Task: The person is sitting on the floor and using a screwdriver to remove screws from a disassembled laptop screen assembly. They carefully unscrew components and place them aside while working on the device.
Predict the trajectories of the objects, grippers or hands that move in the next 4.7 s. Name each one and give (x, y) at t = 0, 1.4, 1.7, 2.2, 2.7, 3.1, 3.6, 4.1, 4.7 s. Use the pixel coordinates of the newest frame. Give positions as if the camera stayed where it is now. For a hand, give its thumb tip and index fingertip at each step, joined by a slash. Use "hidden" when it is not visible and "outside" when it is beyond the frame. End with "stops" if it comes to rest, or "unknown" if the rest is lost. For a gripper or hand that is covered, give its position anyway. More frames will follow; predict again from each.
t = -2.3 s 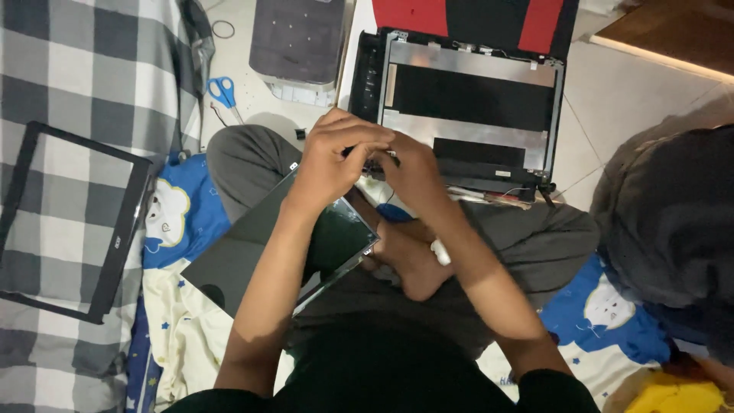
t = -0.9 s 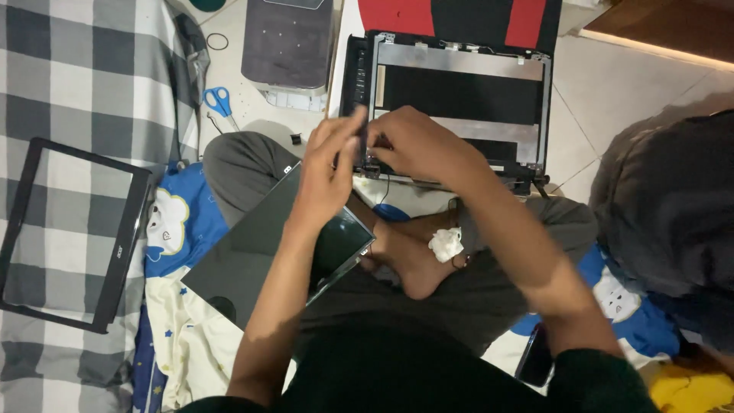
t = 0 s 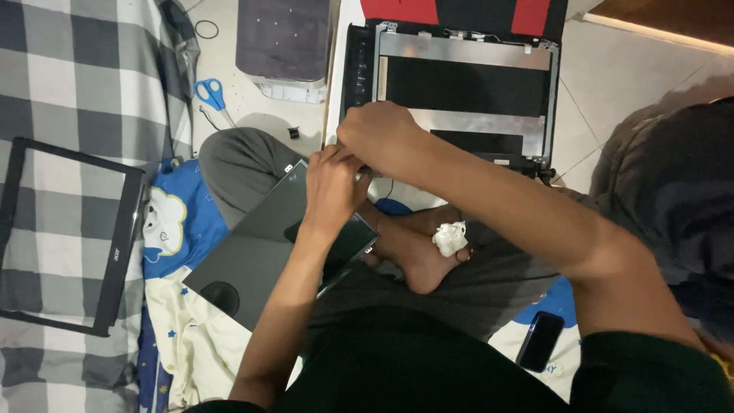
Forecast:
black precision screwdriver: hidden (540, 181) (511, 193) (554, 196) (569, 173) (550, 167) (542, 172) (533, 173) (560, 178)
laptop lid with silver and black lining: (463, 99) (446, 113) (433, 114) (423, 101) stops
left hand: (366, 176)/(365, 165) (363, 182)/(358, 174) (358, 178)/(354, 168) (479, 192)/(487, 176) (500, 161)/(505, 145) (500, 161)/(504, 144) (498, 163)/(504, 146) (552, 156)/(574, 142) (581, 172)/(610, 162)
right hand: (361, 145)/(372, 151) (519, 193)/(529, 173) (498, 208)/(512, 189) (545, 223)/(554, 189) (567, 172)/(543, 175) (545, 165)/(524, 168) (537, 168)/(521, 170) (535, 168)/(509, 175) (523, 169)/(520, 167)

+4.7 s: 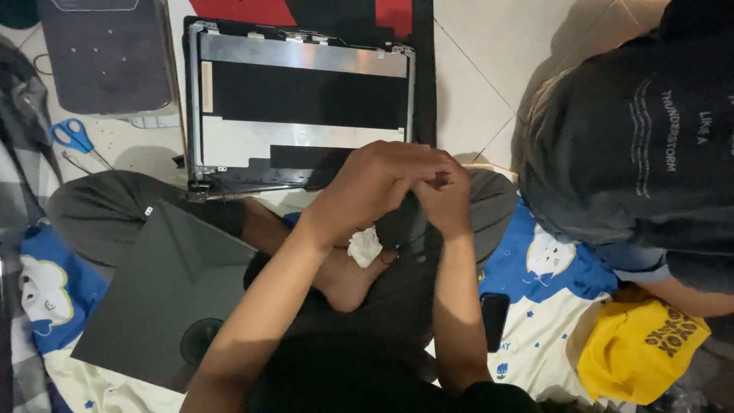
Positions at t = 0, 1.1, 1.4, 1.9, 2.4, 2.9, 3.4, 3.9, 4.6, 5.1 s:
black precision screwdriver: (438, 177) (430, 163) (434, 170) (438, 171) (417, 178) (424, 175) (428, 176) (418, 170) stops
left hand: (435, 177)/(456, 163) (396, 167)/(413, 143) (379, 195)/(384, 173) (378, 187)/(383, 172) (380, 181)/(385, 168) (414, 170)/(431, 160) (430, 180)/(438, 166) (430, 182)/(430, 162) (429, 180)/(430, 163) (429, 189)/(451, 174)
right hand: (415, 166)/(414, 164) (424, 164)/(419, 163) (429, 168)/(433, 165) (433, 170)/(438, 165) (418, 173)/(410, 176) (421, 176)/(413, 185) (418, 174)/(415, 175) (433, 171)/(418, 154) (417, 167)/(407, 164) (429, 182)/(417, 174)

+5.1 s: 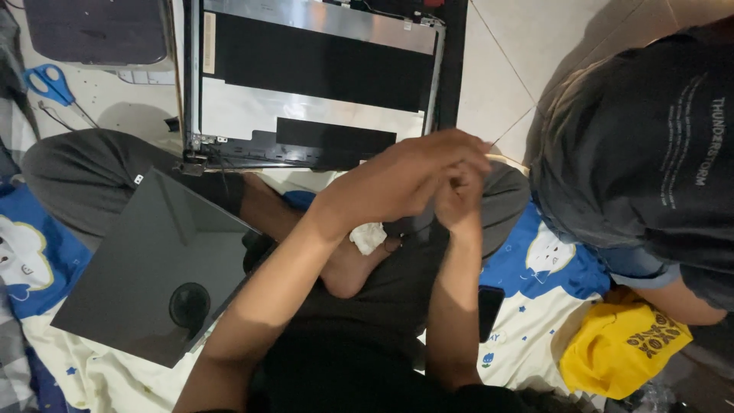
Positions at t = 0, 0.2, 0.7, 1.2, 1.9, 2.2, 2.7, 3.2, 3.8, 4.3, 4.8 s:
black precision screwdriver: (447, 161) (448, 161) (447, 158) (470, 167) (476, 175) (475, 176) (472, 177) (472, 181) (466, 188) (469, 187) (458, 186)
left hand: (465, 191)/(494, 178) (468, 173)/(488, 156) (463, 167)/(486, 155) (403, 152)/(413, 140) (420, 175)/(424, 159) (414, 172)/(418, 158) (410, 180)/(411, 160) (269, 115)/(276, 110) (136, 38)/(128, 34) (149, 52)/(134, 50) (206, 102)/(210, 95)
right hand: (446, 172)/(434, 163) (443, 164)/(428, 154) (436, 164)/(435, 152) (448, 168)/(450, 159) (467, 178)/(471, 169) (464, 179)/(468, 170) (460, 179)/(465, 169) (464, 184)/(469, 176) (459, 189)/(462, 185) (456, 192)/(459, 183) (471, 184)/(455, 179)

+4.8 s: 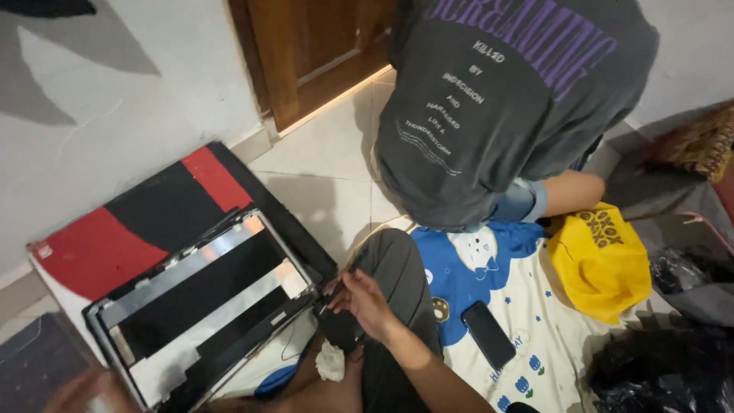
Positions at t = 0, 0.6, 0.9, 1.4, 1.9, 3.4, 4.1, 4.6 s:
black precision screwdriver: (342, 282) (332, 268) (323, 273) (317, 279) (317, 284) (316, 274) (312, 277) (301, 282)
left hand: (119, 394)/(121, 386) (295, 308)/(291, 299) (300, 300)/(296, 292) (308, 303)/(309, 293) (306, 302)/(302, 290) (297, 304)/(298, 295) (295, 304)/(298, 298) (282, 289)/(289, 274)
right hand: (345, 274)/(338, 279) (326, 274)/(322, 265) (320, 275)/(315, 269) (319, 283)/(308, 282) (323, 289)/(317, 294) (310, 279)/(305, 276) (307, 280)/(302, 282) (295, 287)/(294, 292)

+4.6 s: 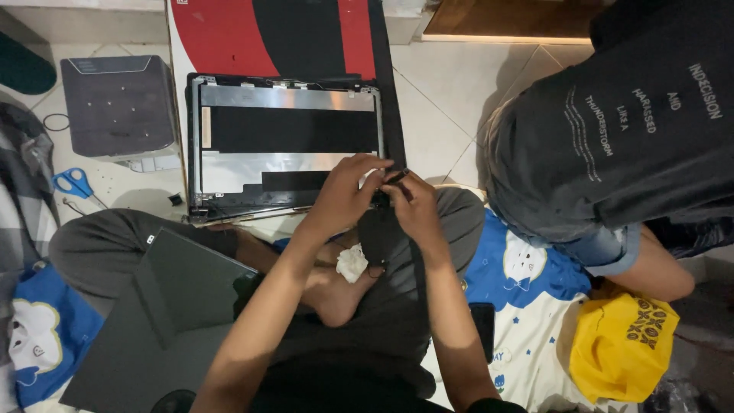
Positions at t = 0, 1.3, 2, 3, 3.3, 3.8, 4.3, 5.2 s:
left hand: (380, 173)/(395, 164) (402, 179)/(417, 171) (389, 182)/(416, 168) (393, 189)/(414, 182) (400, 187)/(425, 181) (398, 187)/(419, 182) (411, 179)/(415, 171) (392, 178)/(402, 166)

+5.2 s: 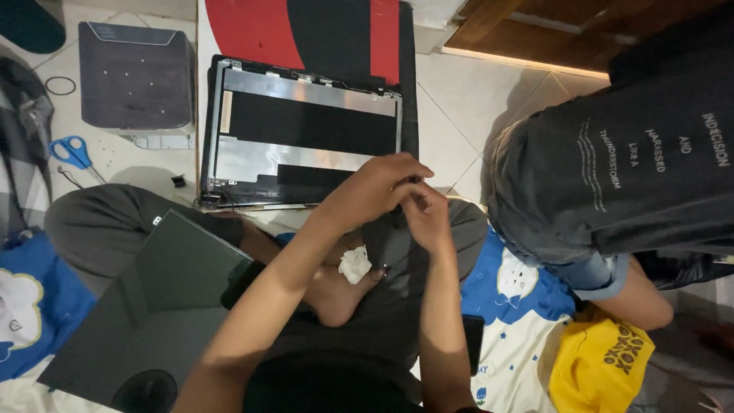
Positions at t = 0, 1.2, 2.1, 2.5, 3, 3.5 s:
black precision screwdriver: (411, 181) (438, 195) (405, 196) (396, 201) (427, 220) (429, 218)
left hand: (419, 189)/(431, 178) (389, 200)/(398, 185) (348, 202)/(351, 191) (272, 172)/(278, 168) (85, 101)/(89, 94) (93, 113)/(99, 108)
right hand: (403, 188)/(394, 195) (432, 196)/(430, 193) (396, 198)/(395, 190) (385, 205)/(384, 197) (413, 223)/(414, 216) (432, 220)/(429, 215)

